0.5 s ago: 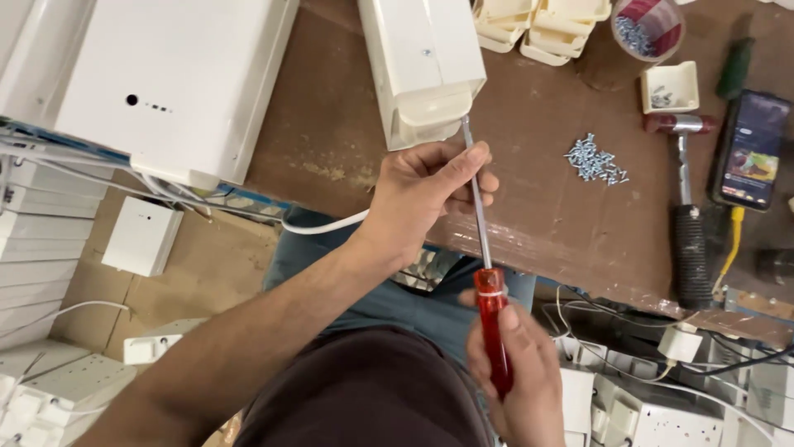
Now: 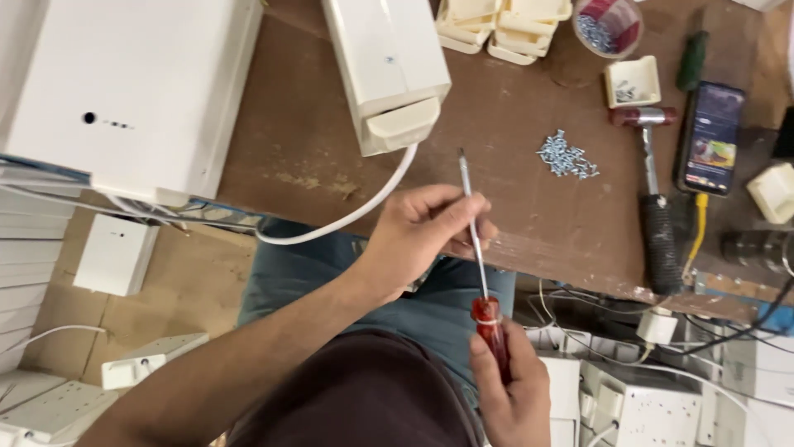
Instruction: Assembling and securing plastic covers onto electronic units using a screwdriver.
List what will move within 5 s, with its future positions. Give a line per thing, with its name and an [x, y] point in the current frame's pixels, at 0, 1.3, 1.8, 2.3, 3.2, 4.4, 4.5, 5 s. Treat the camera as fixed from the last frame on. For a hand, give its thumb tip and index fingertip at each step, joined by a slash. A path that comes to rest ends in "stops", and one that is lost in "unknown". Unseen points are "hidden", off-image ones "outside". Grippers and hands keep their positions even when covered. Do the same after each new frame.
red-handled screwdriver: [485, 302] [574, 310] [576, 312] [490, 323] [469, 321] [442, 309] [443, 309] [434, 301]
small silver screw: hidden hidden hidden [432, 186] [384, 186] [378, 167] [380, 167] [368, 168]
left hand: [472, 203]/[488, 208] [551, 161]/[538, 152] [554, 159]/[550, 160] [419, 179]/[429, 186] [369, 179]/[384, 188] [356, 142]/[391, 163] [359, 140]/[392, 158] [358, 139]/[393, 153]
right hand: [479, 339]/[484, 312] [565, 346]/[546, 328] [565, 348]/[548, 329] [492, 365]/[499, 337] [473, 363]/[485, 331] [446, 339]/[431, 333] [448, 336]/[431, 332] [436, 327]/[421, 324]

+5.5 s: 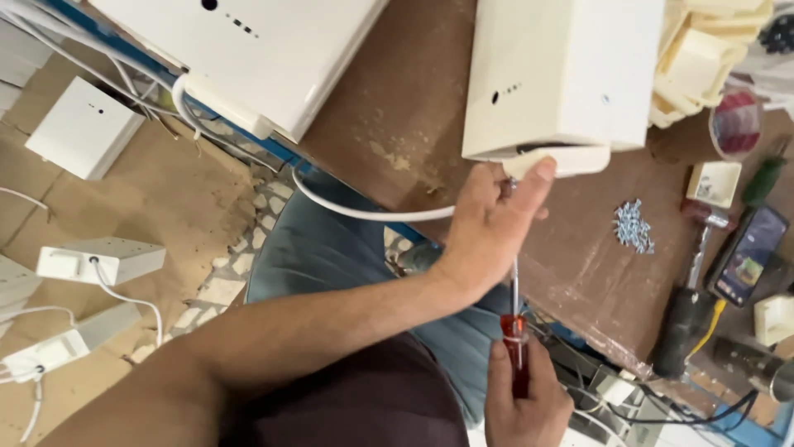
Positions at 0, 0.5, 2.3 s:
left hand: [546, 169]/[531, 180] [548, 176]/[529, 167] [525, 213]/[526, 240]
right hand: [499, 344]/[516, 329] [498, 347]/[498, 330] [541, 351]/[509, 368]

